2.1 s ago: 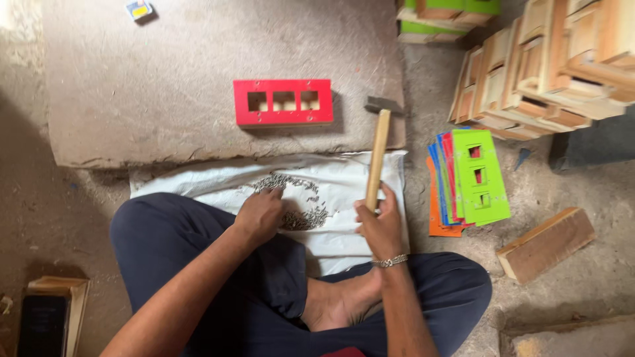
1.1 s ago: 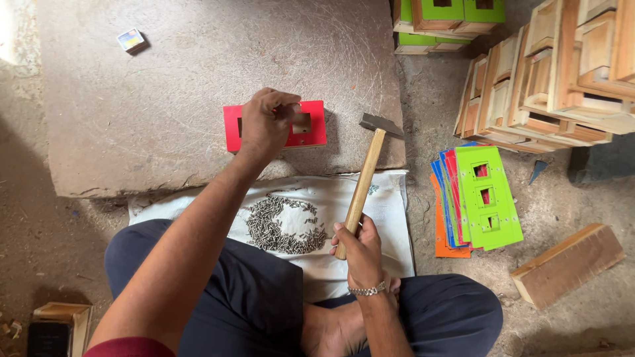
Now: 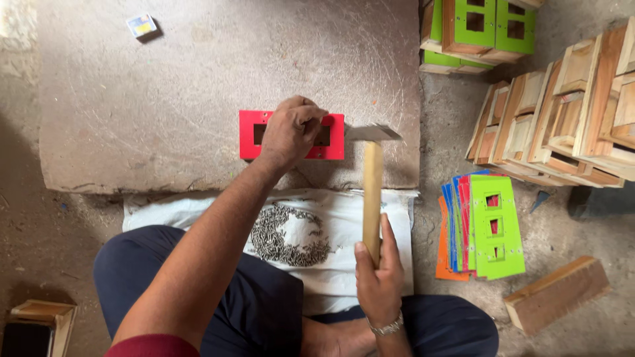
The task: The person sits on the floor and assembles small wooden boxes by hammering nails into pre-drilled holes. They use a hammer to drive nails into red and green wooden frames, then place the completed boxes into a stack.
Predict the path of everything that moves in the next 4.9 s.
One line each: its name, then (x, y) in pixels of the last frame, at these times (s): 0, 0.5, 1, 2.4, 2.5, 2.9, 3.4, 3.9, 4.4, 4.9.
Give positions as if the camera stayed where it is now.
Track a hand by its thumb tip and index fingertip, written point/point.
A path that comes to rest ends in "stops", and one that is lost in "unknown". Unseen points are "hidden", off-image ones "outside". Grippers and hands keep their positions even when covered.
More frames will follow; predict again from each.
wooden-handled hammer: (372, 188) (349, 167) (358, 159) (349, 157) (362, 149) (364, 179) (388, 221) (390, 213) (393, 221) (385, 219)
left hand: (318, 119)/(323, 115) (316, 118)/(306, 80) (315, 118)/(299, 77) (305, 114)/(298, 90) (304, 113)/(295, 89) (306, 113)/(300, 84) (257, 172)/(262, 103) (281, 172)/(274, 108) (273, 256)/(293, 252) (286, 235)/(289, 231)
right hand: (358, 245)/(383, 215) (346, 220)/(364, 191) (351, 217)/(371, 187) (344, 213)/(359, 184) (347, 214)/(366, 187) (355, 233)/(378, 207) (373, 250)/(391, 225) (377, 246)/(391, 220) (380, 250)/(398, 223) (377, 247)/(390, 221)

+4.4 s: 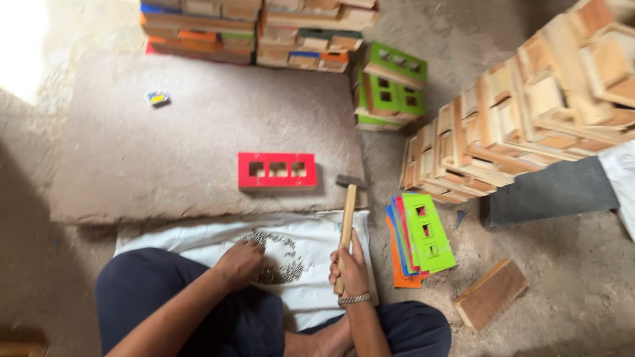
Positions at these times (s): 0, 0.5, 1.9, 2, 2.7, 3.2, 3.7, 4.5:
wooden-handled hammer: (347, 224) (341, 223) (311, 205) (305, 197) (281, 181) (281, 179) (285, 171) (283, 181)
left hand: (253, 271)/(270, 267) (264, 247)/(266, 245) (259, 160)/(260, 156) (259, 159)/(260, 156) (253, 156)/(242, 133) (254, 155)/(240, 135) stops
right hand: (340, 245)/(351, 228) (338, 243)/(345, 226) (310, 250)/(324, 224) (303, 241)/(316, 214) (285, 218)/(292, 192) (287, 218)/(294, 192) (287, 214)/(295, 188) (286, 221)/(293, 195)

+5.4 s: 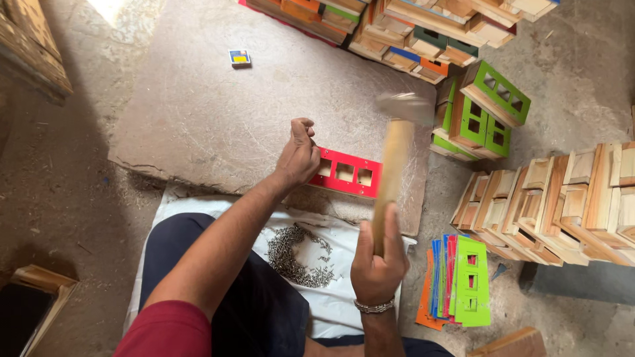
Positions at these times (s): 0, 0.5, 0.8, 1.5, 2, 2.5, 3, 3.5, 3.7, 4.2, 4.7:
wooden-handled hammer: (392, 169) (366, 226) (378, 261) (382, 258) (381, 258) (371, 245) (399, 212) (375, 248) (372, 248) (377, 249) (370, 247)
wooden box with red faceplate: (343, 173) (343, 173) (338, 169) (326, 177) (323, 171) (317, 165) (322, 165) (321, 157) (321, 154) (316, 166) (316, 166)
left hand: (312, 143)/(310, 123) (317, 146)/(315, 123) (317, 182)/(338, 148) (338, 199)/(365, 187) (335, 199)/(351, 159) (337, 187)/(329, 159) (338, 188)/(331, 161) (338, 181)/(341, 134) (331, 181)/(343, 139) (297, 276)/(310, 269) (294, 270)/(288, 266)
right hand: (365, 229)/(390, 210) (349, 269)/(374, 249) (359, 283)/(380, 268) (363, 280)/(382, 264) (362, 280)/(380, 265) (355, 286)/(381, 262) (380, 258)/(403, 235) (357, 281)/(376, 260) (358, 274)/(373, 256) (360, 275)/(376, 255) (352, 274)/(376, 258)

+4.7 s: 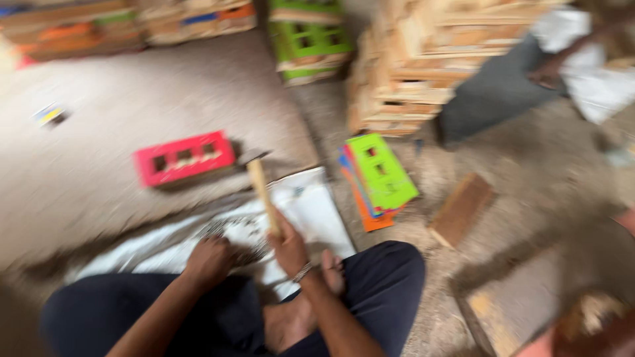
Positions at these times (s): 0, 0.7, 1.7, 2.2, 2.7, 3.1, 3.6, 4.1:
wooden-handled hammer: (265, 196) (266, 202) (260, 190) (231, 163) (227, 157) (221, 153) (223, 162) (223, 161)
left hand: (234, 257)/(230, 257) (189, 154)/(188, 151) (200, 138)/(201, 136) (197, 141)/(188, 123) (196, 139)/(170, 115) (197, 139)/(170, 116) (197, 139)/(168, 114) (197, 138)/(167, 112)
right hand: (265, 228)/(275, 202) (264, 228)/(273, 204) (261, 224)/(276, 198) (241, 205)/(248, 175) (241, 198)/(244, 167) (236, 197)/(238, 167) stops

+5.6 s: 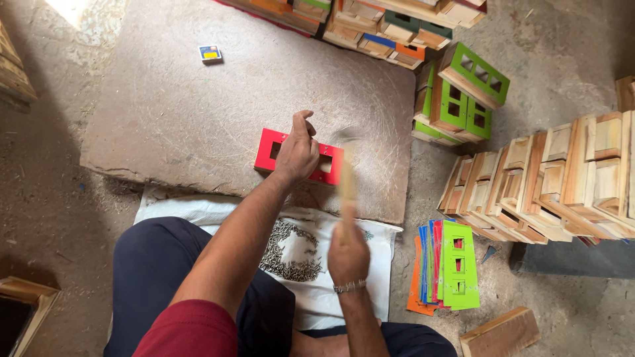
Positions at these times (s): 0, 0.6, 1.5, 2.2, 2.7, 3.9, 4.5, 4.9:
wooden-handled hammer: (347, 183) (355, 235) (355, 241) (358, 234) (341, 219) (318, 158) (438, 147) (322, 159)
left hand: (311, 138)/(308, 111) (332, 161)/(328, 139) (294, 220)/(297, 219) (287, 127)/(290, 127) (289, 133)/(290, 129) (286, 128)/(274, 92) (277, 125)/(270, 97) (276, 127)/(269, 109)
right hand: (341, 221)/(360, 198) (342, 260)/(352, 241) (343, 264)/(353, 243) (345, 256)/(356, 240) (325, 263)/(347, 238) (314, 205)/(328, 176) (395, 196)/(404, 176) (315, 203)/(331, 178)

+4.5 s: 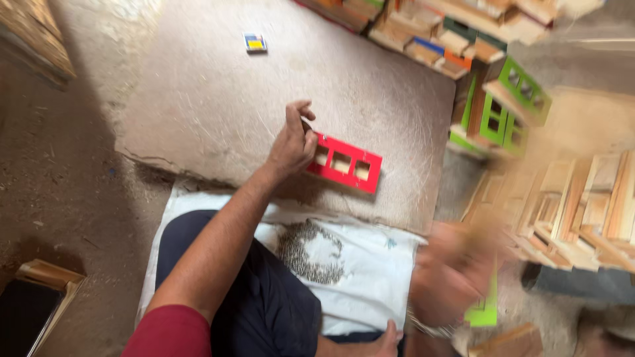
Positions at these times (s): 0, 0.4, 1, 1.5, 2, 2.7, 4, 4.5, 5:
wooden-handled hammer: (501, 193) (356, 177) (382, 219) (369, 234) (372, 244) (373, 231) (367, 234) (372, 232) (358, 236)
wooden box with red faceplate: (340, 163) (340, 163) (340, 163) (336, 166) (309, 149) (236, 104) (239, 110) (192, 136) (43, 183)
black smartphone: (26, 315) (26, 315) (26, 315) (26, 315) (26, 315) (29, 310) (233, 102) (180, 131) (17, 183)
left hand: (309, 134)/(306, 104) (306, 135)/(302, 116) (305, 137)/(302, 115) (317, 172)/(302, 140) (285, 156)/(258, 135) (55, 338)/outside (241, 140)/(203, 93) (206, 160)/(146, 103) (60, 210)/outside
right hand: (447, 236)/(457, 215) (344, 222)/(364, 197) (361, 256)/(388, 238) (347, 276)/(371, 252) (356, 270)/(373, 246) (346, 262)/(369, 243) (345, 263)/(365, 244) (347, 261)/(367, 241) (335, 266)/(355, 247)

